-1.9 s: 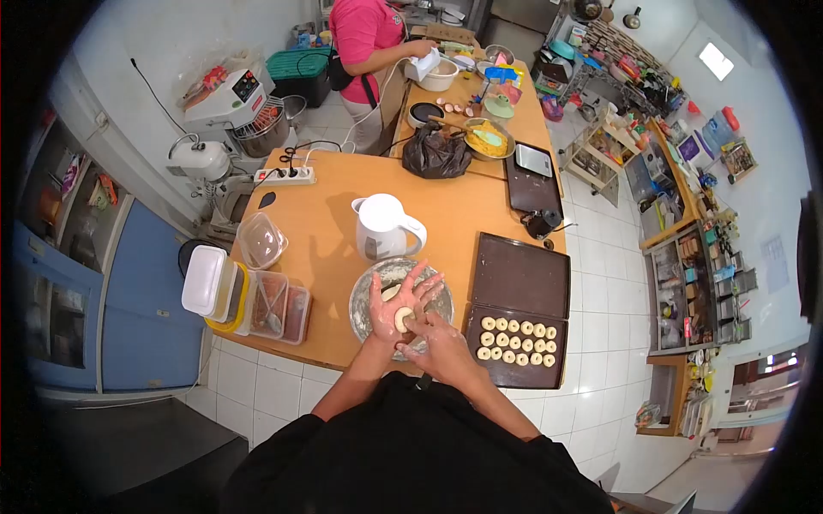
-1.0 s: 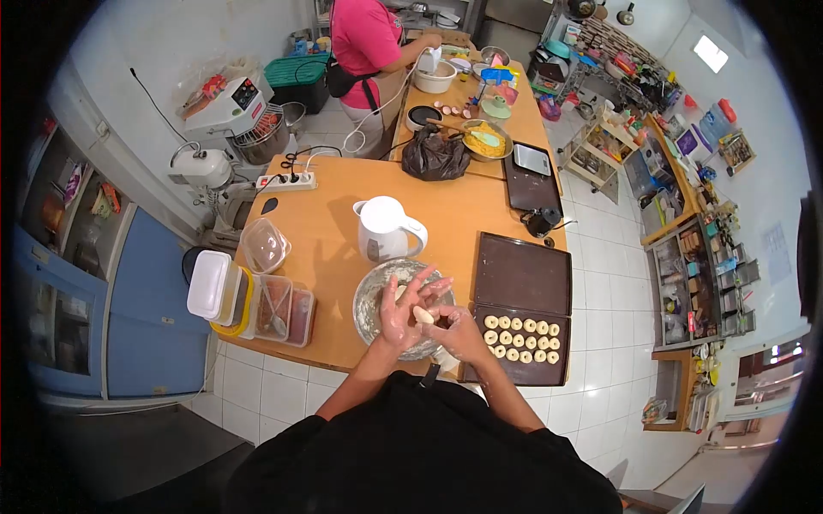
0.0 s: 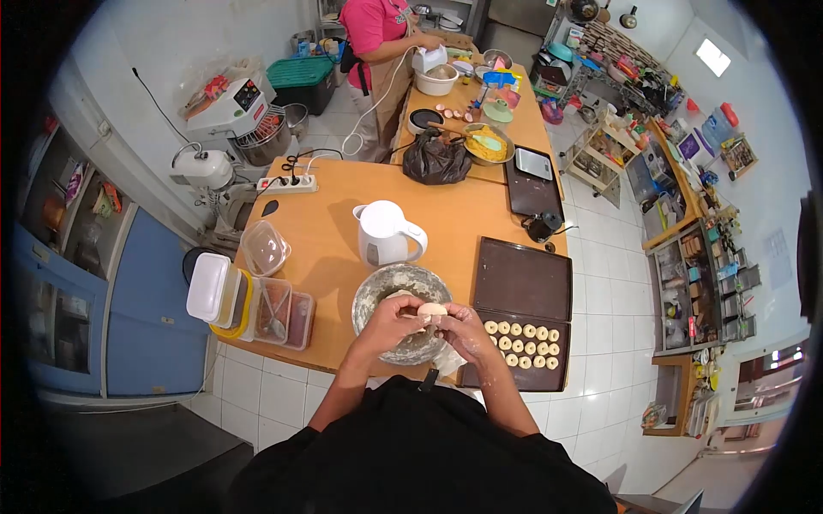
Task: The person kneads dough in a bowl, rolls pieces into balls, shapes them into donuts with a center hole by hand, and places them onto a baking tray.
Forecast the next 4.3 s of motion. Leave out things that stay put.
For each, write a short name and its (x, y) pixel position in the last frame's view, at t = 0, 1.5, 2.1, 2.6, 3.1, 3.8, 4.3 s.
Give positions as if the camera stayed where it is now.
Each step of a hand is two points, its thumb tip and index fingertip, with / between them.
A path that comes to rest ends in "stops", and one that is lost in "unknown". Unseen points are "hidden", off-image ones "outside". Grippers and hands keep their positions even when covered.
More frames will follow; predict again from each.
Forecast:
left hand: (427, 317)/(428, 307) (428, 312)/(426, 293) (412, 300)/(417, 286) (415, 302)/(419, 294) (411, 296)/(415, 286) (425, 302)/(420, 287) (417, 296)/(410, 281)
right hand: (435, 316)/(431, 309) (436, 304)/(435, 289) (429, 305)/(429, 292) (428, 308)/(426, 296) (431, 305)/(429, 291) (434, 302)/(437, 280) (432, 301)/(438, 277)

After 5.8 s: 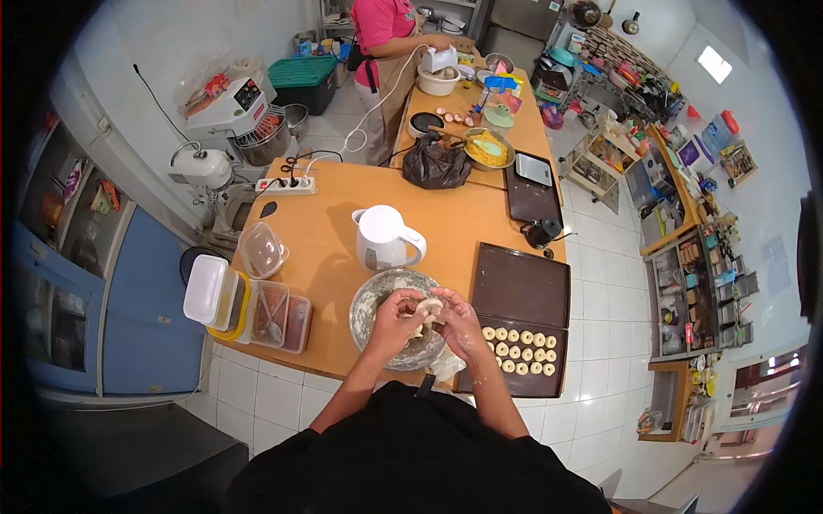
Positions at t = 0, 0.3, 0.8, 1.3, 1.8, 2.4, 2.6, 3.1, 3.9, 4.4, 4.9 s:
left hand: (423, 311)/(421, 295) (411, 302)/(406, 289) (421, 305)/(414, 289) (425, 308)/(420, 291) (420, 305)/(417, 288) (420, 303)/(418, 288) (426, 309)/(422, 287) (419, 311)/(416, 288) (409, 308)/(408, 287) (405, 300)/(412, 293) (402, 295)/(413, 296)

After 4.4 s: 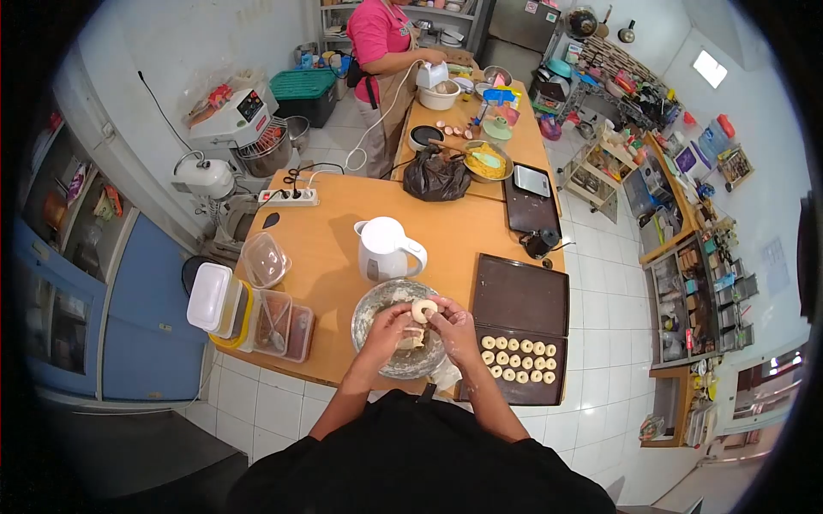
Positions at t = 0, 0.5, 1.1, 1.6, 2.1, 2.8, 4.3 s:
left hand: (407, 309)/(414, 302) (404, 304)/(414, 305) (412, 314)/(425, 309) (411, 315)/(420, 313) (413, 321)/(419, 319) (416, 310)/(424, 316) (409, 309)/(422, 307)
right hand: (428, 311)/(426, 297) (428, 311)/(428, 296) (419, 327)/(424, 299) (429, 314)/(425, 306) (425, 323)/(423, 309) (435, 317)/(433, 306) (427, 315)/(423, 309)

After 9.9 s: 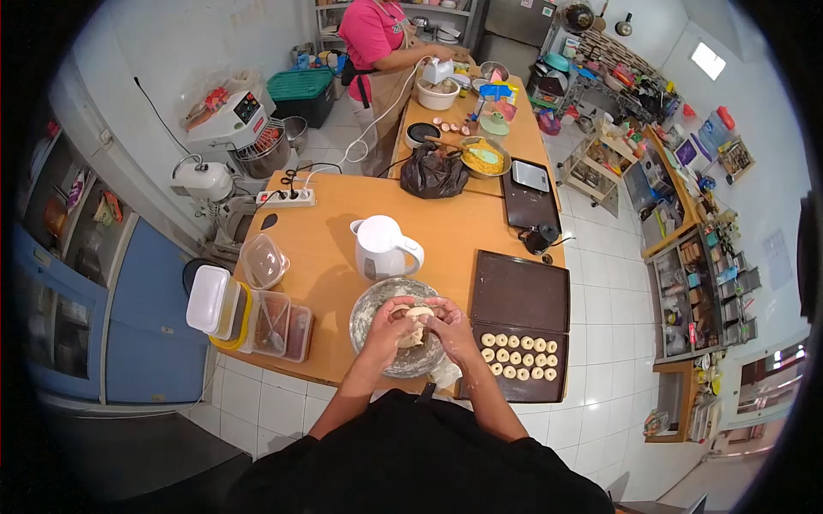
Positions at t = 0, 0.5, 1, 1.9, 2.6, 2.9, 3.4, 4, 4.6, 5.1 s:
left hand: (412, 318)/(412, 299) (409, 311)/(410, 303) (405, 309)/(408, 302) (401, 306)/(408, 301) (408, 310)/(411, 302) (407, 309)/(412, 300) (418, 315)/(416, 300) stops

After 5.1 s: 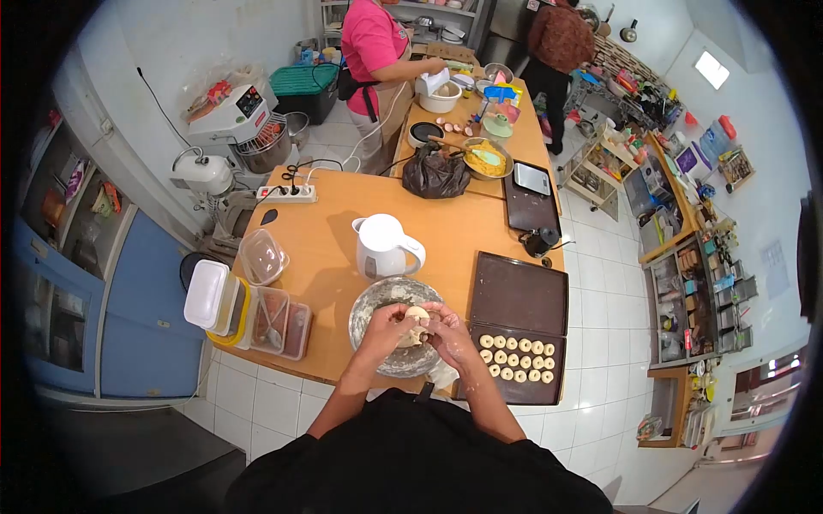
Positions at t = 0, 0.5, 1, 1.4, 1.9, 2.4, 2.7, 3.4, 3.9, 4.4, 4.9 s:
small raw dough ring: (417, 316) (419, 316) (420, 316) (423, 316) (422, 324) (449, 335) (473, 343) (520, 366) (544, 380) (547, 388) (546, 390)
left hand: (415, 317)/(416, 313) (402, 306)/(414, 308) (406, 313)/(415, 308) (410, 315)/(416, 312) (415, 327)/(415, 318) (440, 336)/(443, 328) (466, 344)/(468, 338) (514, 364)/(516, 360) (541, 377)/(540, 374) (546, 384)/(544, 382) (543, 387)/(539, 387)
right hand: (425, 319)/(422, 305) (434, 310)/(428, 303) (435, 310)/(429, 303) (437, 311)/(430, 302) (431, 325)/(432, 313) (461, 339)/(460, 332) (483, 348)/(482, 341) (529, 371)/(530, 364) (551, 386)/(553, 381) (554, 392)/(555, 389) (556, 391)/(557, 391)

